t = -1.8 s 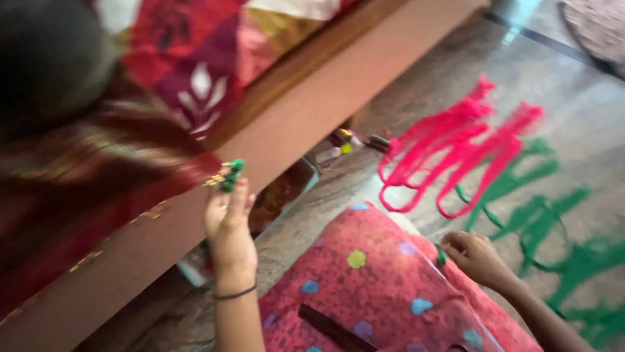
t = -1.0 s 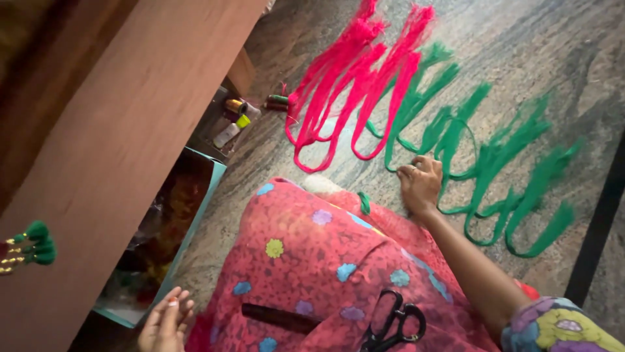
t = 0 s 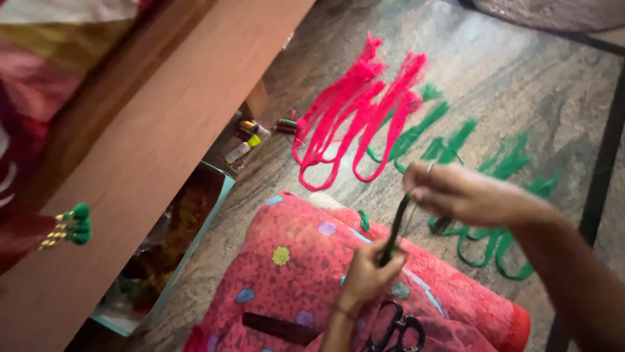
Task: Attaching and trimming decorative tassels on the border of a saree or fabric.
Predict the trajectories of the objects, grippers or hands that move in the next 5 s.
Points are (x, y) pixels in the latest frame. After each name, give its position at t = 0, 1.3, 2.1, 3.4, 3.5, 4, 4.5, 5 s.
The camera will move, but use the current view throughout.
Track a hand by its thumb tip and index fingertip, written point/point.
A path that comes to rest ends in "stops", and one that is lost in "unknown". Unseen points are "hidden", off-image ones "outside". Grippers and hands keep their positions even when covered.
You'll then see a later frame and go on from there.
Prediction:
green silk thread bundle: (396, 225) (281, 267) (262, 292) (259, 293) (259, 295) (250, 293) (240, 300) (225, 316)
left hand: (401, 255)/(401, 247) (221, 316)/(221, 318) (275, 303)/(264, 298) (213, 275)/(209, 273) (207, 275)/(203, 274) (196, 282)/(195, 280) (186, 301)/(187, 300) outside
right hand: (412, 197)/(415, 197) (315, 242)/(315, 238) (286, 291)/(282, 288) (237, 127)/(228, 116) (236, 129)/(228, 118) (244, 126)/(237, 118) (256, 139)/(258, 135) (221, 288)/(214, 284)

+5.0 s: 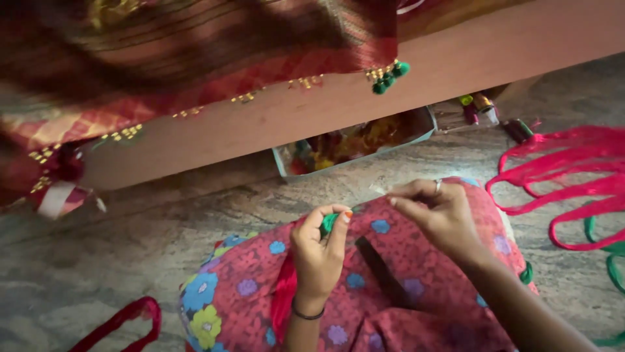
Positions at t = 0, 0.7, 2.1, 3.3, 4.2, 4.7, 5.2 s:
green silk thread bundle: (329, 223) (322, 235) (326, 236) (360, 248) (355, 239) (341, 239) (356, 239)
steel sewing needle: (383, 195) (380, 221) (354, 225) hidden (381, 263) (383, 265) (385, 268)
left hand: (343, 213)/(344, 214) (345, 225)/(347, 225) (335, 222)/(344, 224) (348, 228)/(356, 229) (375, 241)/(373, 226) (360, 230)/(365, 229) (371, 241)/(370, 225)
right hand: (397, 202)/(393, 194) (377, 226)/(382, 226) (366, 235)/(366, 235) (369, 235)/(366, 228) (385, 228)/(380, 229) (375, 234)/(368, 225) (381, 232)/(373, 232)

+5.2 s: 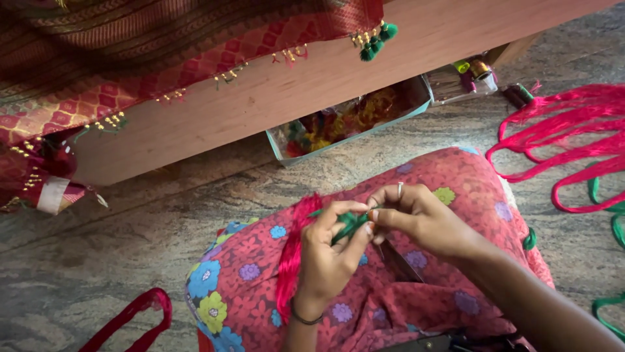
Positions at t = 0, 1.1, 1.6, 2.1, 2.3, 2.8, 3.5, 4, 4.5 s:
green silk thread bundle: (350, 223) (349, 214) (352, 225) (341, 214) (340, 215) (347, 214) (362, 205) (348, 213) (369, 197)
steel sewing needle: (380, 249) hidden (386, 255) (359, 220) (363, 220) (352, 223) (365, 215) (371, 220) (434, 174)
left hand: (365, 224)/(363, 207) (359, 210)/(353, 207) (384, 237)/(357, 221) (344, 214)/(334, 205) (348, 214)/(339, 207) (347, 216)/(342, 207) (356, 221)/(356, 212) (346, 226)/(352, 239) (306, 232)/(311, 229)
right hand: (375, 214)/(368, 215) (373, 212)/(369, 207) (367, 216)/(364, 217) (475, 177)/(485, 178) (447, 199)/(442, 188) (370, 230)/(363, 240) (382, 231)/(384, 235) (381, 232)/(386, 237) (443, 184)/(444, 184)

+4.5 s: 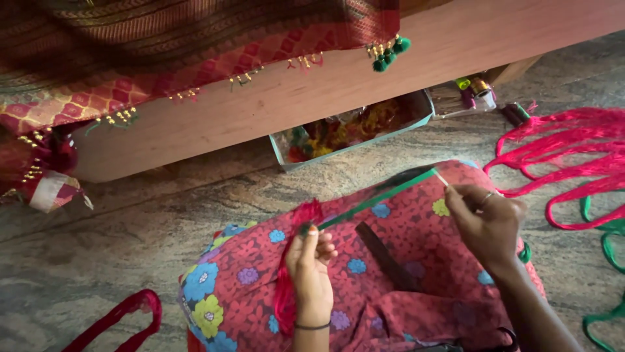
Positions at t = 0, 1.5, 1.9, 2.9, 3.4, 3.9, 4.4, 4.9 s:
green silk thread bundle: (376, 199) (422, 187) (438, 185) (478, 210) (475, 211) (468, 211) (465, 213) (461, 213)
dark brown comb: (385, 258) (385, 258) (369, 256) (519, 196) (505, 211) (483, 209) (530, 171) (534, 167)
steel sewing needle: (442, 180) (453, 129) (446, 123) hidden hidden hidden hidden hidden
left hand: (311, 232)/(316, 229) (437, 155)/(449, 144) (448, 135)/(460, 124) (445, 244)/(456, 243) (434, 237)/(442, 238) (423, 233)/(431, 233) (422, 232)/(431, 233) (419, 236)/(426, 236)
right hand: (451, 190)/(451, 190) (469, 156)/(481, 141) (380, 290)/(384, 271) (521, 225)/(515, 229) (494, 241)/(489, 223) (494, 228)/(484, 209) (529, 193)/(526, 189) (523, 201)/(519, 197)

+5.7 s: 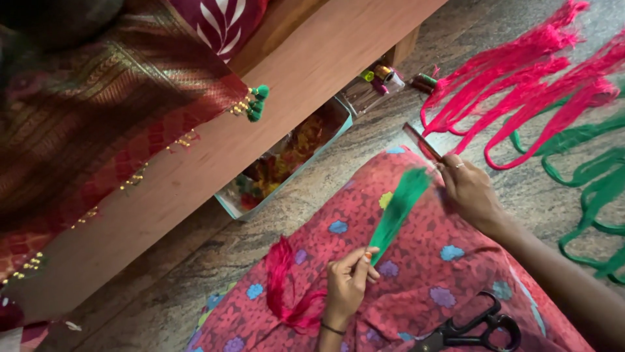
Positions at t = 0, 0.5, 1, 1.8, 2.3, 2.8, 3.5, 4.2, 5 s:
green silk thread bundle: (396, 211) (398, 209) (393, 212) (382, 215) (325, 210) (299, 195) (263, 173) (254, 172) (255, 192)
dark brown comb: (426, 148) (435, 142) (481, 118) hidden hidden hidden hidden hidden hidden
steel sewing needle: hidden hidden hidden hidden (307, 185) (278, 167) (235, 141) hidden hidden
left hand: (368, 253)/(376, 249) (360, 251)/(370, 246) (352, 252)/(361, 247) (339, 242)/(343, 233) (290, 190)/(291, 178) (234, 133)/(240, 127) (235, 158)/(235, 160) (231, 159)/(233, 156) (228, 159)/(234, 156)
right hand: (436, 177)/(437, 170) (441, 160)/(443, 163) (481, 145)/(472, 151) (427, 261)/(428, 260) (316, 191)/(316, 184) (320, 183)/(318, 187) (247, 146)/(238, 141) (240, 143)/(232, 144) (236, 144)/(229, 144)

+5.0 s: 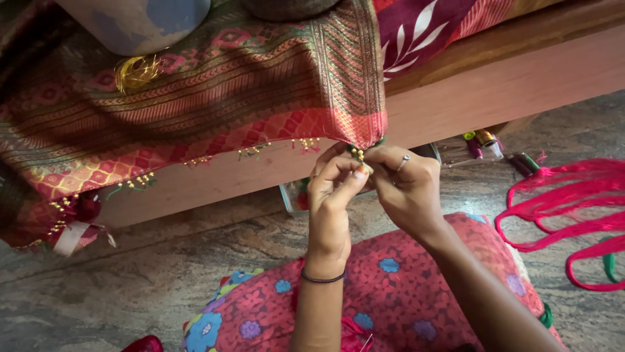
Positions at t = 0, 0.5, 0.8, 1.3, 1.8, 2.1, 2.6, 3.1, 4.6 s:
green silk thread bundle: (371, 211) (368, 223) (365, 214) (381, 215) (380, 235) (369, 223) (366, 218) (363, 192) (356, 106)
red and gold saree: (181, 103) (166, 108) (132, 120) (99, 140) (116, 126) (127, 121) (121, 109) (127, 121) (122, 117)
left hand: (360, 171)/(364, 171) (363, 175)/(359, 175) (372, 194)/(363, 189) (397, 208)/(395, 181) (376, 175)/(388, 165) (370, 168)/(387, 165) (360, 162)/(382, 145) (358, 157)/(383, 162) (350, 159)/(372, 169)
right hand: (370, 161)/(366, 158) (368, 170)/(366, 157) (389, 178)/(379, 172) (409, 183)/(399, 181) (387, 167)/(377, 163) (393, 153)/(384, 149) (387, 129)/(383, 117) (379, 35)/(373, 32) unknown

